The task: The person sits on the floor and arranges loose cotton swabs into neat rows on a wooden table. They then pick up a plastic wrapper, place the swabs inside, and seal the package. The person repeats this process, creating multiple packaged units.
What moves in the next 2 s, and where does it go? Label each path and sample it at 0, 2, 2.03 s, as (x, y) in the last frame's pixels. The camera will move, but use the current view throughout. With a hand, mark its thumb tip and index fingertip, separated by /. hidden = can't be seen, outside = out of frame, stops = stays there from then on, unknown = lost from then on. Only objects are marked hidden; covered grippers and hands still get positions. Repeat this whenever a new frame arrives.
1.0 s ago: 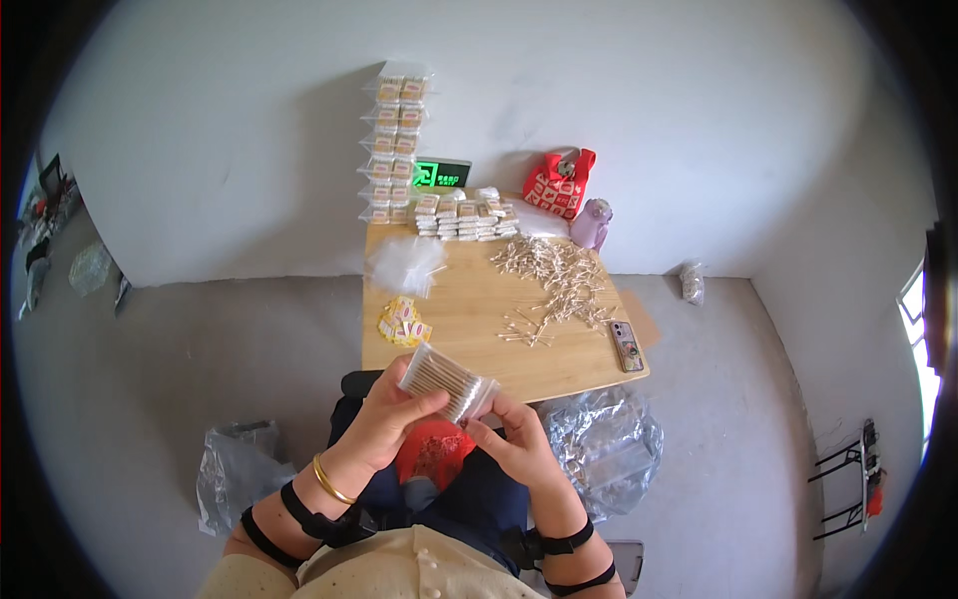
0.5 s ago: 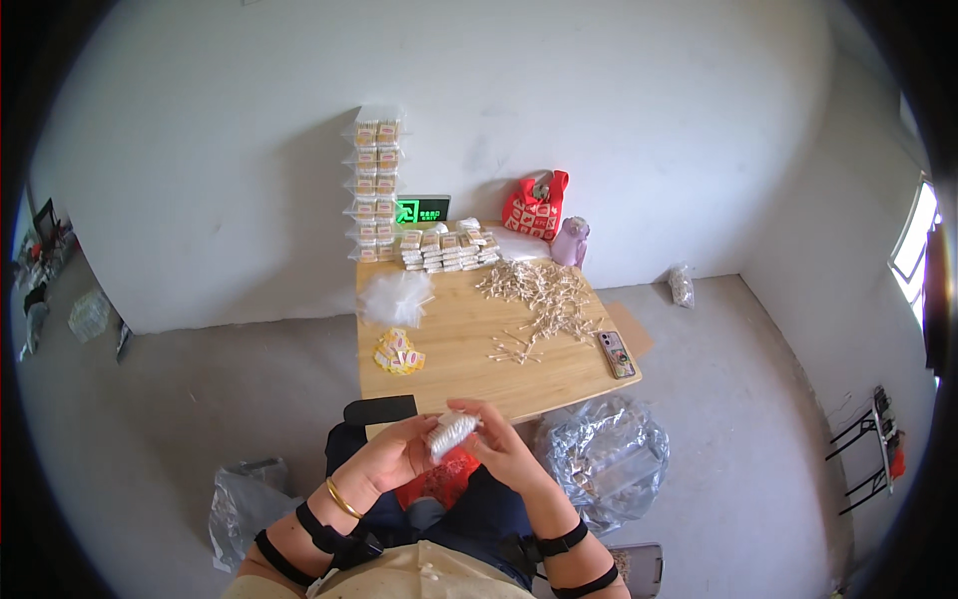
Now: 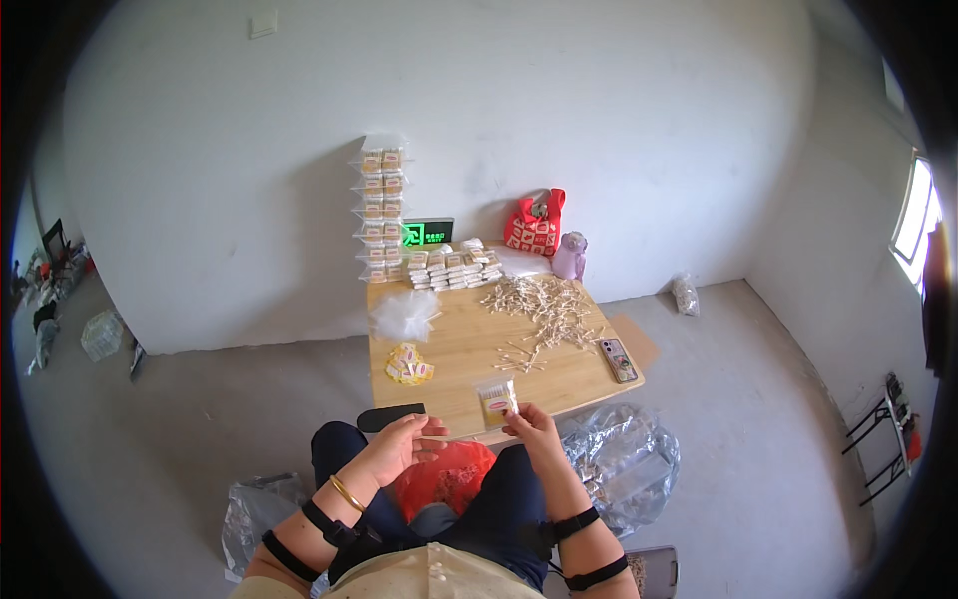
clear packet of cotton swabs: (497, 400) (465, 265) (465, 265)
left hand: (422, 416)/(437, 422) (432, 459)/(422, 453) (433, 459)/(423, 453)
right hand: (504, 412)/(502, 411) (467, 283)/(472, 286) (469, 287)/(475, 291)

